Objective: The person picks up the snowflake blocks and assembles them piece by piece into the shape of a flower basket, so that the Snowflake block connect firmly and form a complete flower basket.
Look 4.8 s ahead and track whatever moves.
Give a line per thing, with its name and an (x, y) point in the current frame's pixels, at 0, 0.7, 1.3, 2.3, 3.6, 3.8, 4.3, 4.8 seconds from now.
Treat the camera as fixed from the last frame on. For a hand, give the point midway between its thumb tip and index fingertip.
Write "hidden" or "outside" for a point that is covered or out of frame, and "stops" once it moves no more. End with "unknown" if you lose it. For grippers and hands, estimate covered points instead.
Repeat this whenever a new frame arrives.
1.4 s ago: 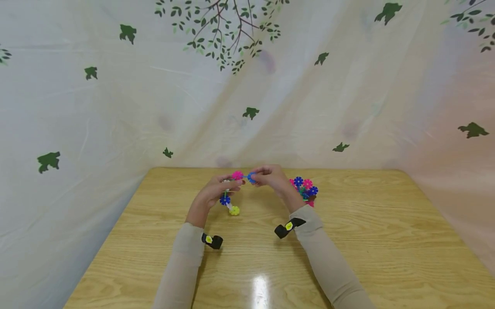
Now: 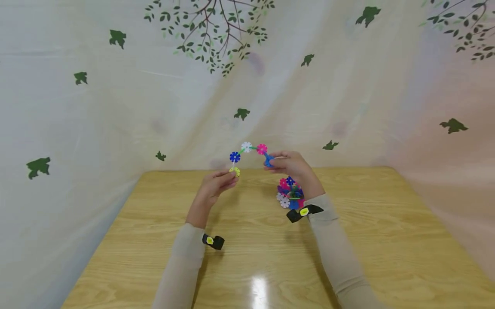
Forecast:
arched handle of snowflake blocks: (249, 154) (288, 159) (296, 168) (297, 173) stops
left hand: (236, 174) (273, 176) (280, 183) (279, 186) (275, 187) stops
right hand: (270, 159) (308, 168) (315, 177) (315, 183) stops

